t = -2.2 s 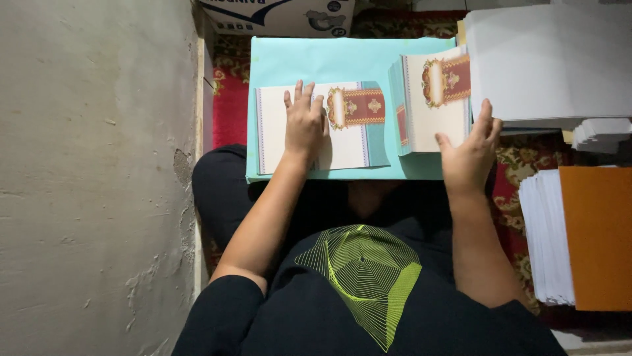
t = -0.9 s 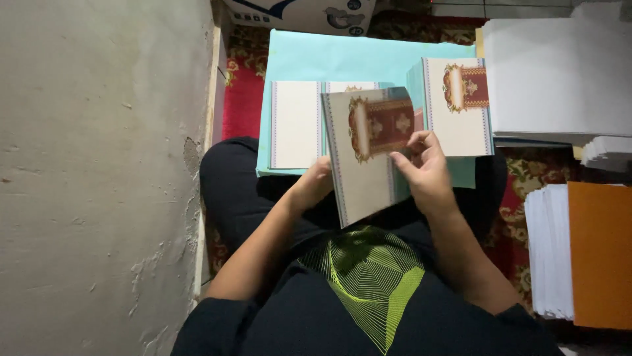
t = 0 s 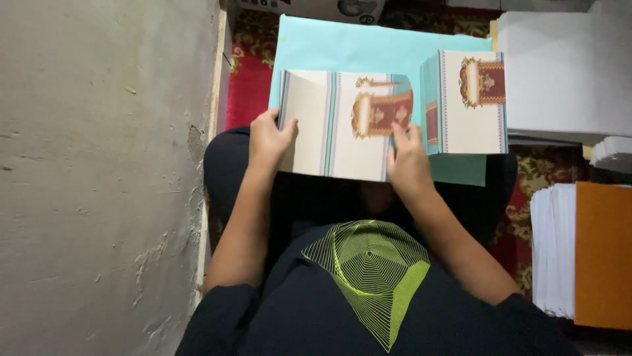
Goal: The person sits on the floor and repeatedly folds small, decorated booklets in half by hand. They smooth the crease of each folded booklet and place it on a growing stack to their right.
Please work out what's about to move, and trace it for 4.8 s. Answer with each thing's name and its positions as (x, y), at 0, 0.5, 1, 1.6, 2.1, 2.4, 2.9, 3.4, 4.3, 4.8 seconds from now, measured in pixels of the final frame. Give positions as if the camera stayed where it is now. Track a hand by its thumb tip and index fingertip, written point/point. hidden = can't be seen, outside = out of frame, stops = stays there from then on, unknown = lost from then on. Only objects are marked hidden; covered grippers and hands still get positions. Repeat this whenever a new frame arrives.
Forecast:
left hand: (292, 119)/(280, 110) (295, 110)/(281, 101) (293, 108)/(279, 101) (317, 114)/(309, 75) (346, 117)/(340, 91) (347, 115)/(340, 89) (348, 115)/(340, 88) (344, 87)/(333, 61) (354, 132)/(353, 103) (355, 131)/(355, 102)
right hand: (393, 149)/(393, 124) (394, 137)/(397, 113) (368, 143)/(372, 124) (349, 144)/(358, 114) (355, 113)/(372, 84) (361, 136)/(381, 107) (362, 113)/(380, 86) (364, 129)/(380, 98) (364, 131)/(379, 99) (465, 135)/(519, 118)

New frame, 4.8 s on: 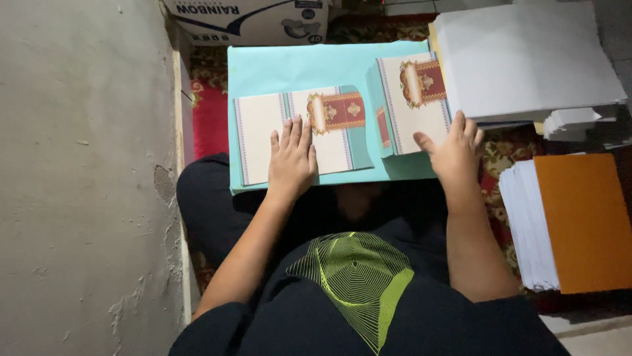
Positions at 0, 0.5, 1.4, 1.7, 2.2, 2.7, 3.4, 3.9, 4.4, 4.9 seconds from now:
cream booklet with red and gold ornament: (418, 103) (413, 100) (312, 152) (323, 154) (313, 140) (304, 134) stops
left hand: (314, 148)/(309, 121) (313, 148)/(311, 131) (254, 164)/(319, 153) (291, 159)/(302, 134) (262, 144)/(253, 141) (249, 143)/(242, 140) (247, 147)/(227, 131) (298, 137)/(291, 114) stops
right hand: (414, 136)/(460, 113) (431, 127)/(445, 119) (344, 164)/(346, 128) (340, 170)/(343, 147) (362, 151)/(363, 108) (350, 157)/(351, 133) (347, 159)/(349, 140) (350, 149)/(348, 137) (319, 137)/(334, 109) (312, 117)/(329, 90)

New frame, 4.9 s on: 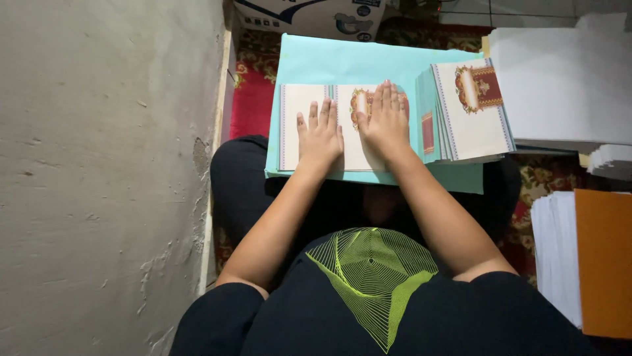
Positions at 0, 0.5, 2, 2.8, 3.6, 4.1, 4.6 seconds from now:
cream booklet with red and gold ornament: (473, 109) (473, 109) (473, 109) (475, 104) (384, 137) (407, 157) (398, 154)
left hand: (340, 126)/(334, 103) (345, 101)/(334, 81) (350, 120)/(344, 94) (355, 127)/(367, 111) (367, 157)/(380, 138) (392, 189)/(373, 118) (381, 193)/(388, 131)
right hand: (358, 111)/(379, 87) (361, 165)/(378, 130) (368, 155)/(372, 129) (495, 135)/(513, 132) (393, 155)/(424, 128) (384, 171)/(394, 151) (379, 164)/(380, 141)

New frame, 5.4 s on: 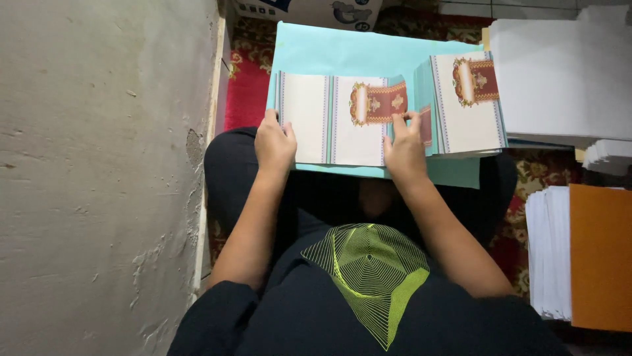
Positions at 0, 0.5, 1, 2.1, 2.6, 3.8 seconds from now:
left hand: (286, 124)/(278, 115) (282, 124)/(273, 116) (336, 125)/(328, 104) (343, 113)/(337, 87) (346, 105)/(335, 79) (356, 95)/(345, 70)
right hand: (387, 140)/(392, 119) (386, 139)/(393, 119) (386, 139)/(392, 120) (364, 115)/(381, 89) (354, 118)/(374, 91) (361, 137)/(378, 105)

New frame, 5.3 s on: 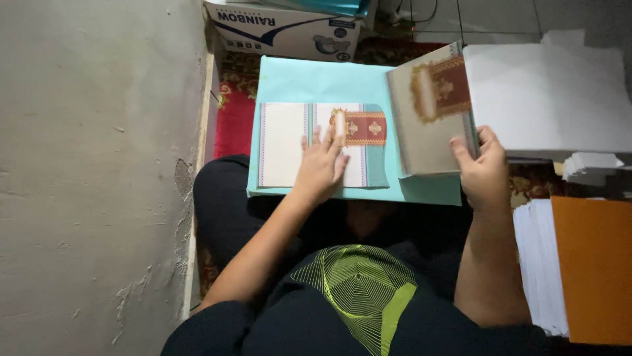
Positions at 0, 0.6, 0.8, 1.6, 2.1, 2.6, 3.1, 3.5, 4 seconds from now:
cream booklet with red and gold ornament: (434, 113) (349, 159) (347, 160) (365, 142) (329, 150) (324, 145) stops
left hand: (349, 157)/(343, 136) (338, 160)/(348, 164) (335, 158)/(345, 159) (318, 150)/(312, 120) (283, 148)/(273, 142) (275, 146)/(267, 142) (274, 145)/(262, 136) (325, 142)/(318, 122) (325, 144)/(317, 121)
right hand: (454, 140)/(460, 145) (399, 154)/(357, 150) (385, 157)/(363, 147) (398, 143)/(405, 128) (373, 163)/(385, 118) (362, 168)/(375, 142) (358, 169)/(374, 146) (359, 168)/(375, 147) (341, 143)/(360, 119)

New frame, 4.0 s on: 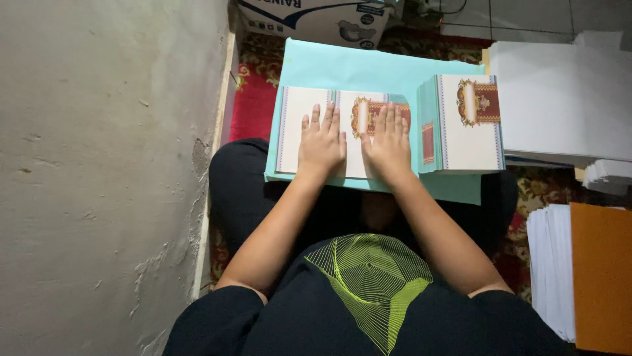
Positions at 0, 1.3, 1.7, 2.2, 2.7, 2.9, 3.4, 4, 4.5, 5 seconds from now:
left hand: (345, 133)/(339, 108) (356, 146)/(353, 121) (356, 111)/(345, 87) (352, 133)/(345, 108) (352, 132)/(344, 107) (352, 131)/(342, 106) (355, 124)/(339, 98) (354, 125)/(338, 100) (353, 122)/(341, 97) (349, 119)/(341, 96)
right hand: (361, 133)/(382, 109) (366, 154)/(378, 121) (366, 157)/(379, 123) (359, 121)/(380, 95) (356, 138)/(377, 109) (357, 125)/(377, 99) (360, 130)/(378, 105) (362, 160)/(378, 130) (363, 160)/(378, 131) (455, 139)/(496, 119)

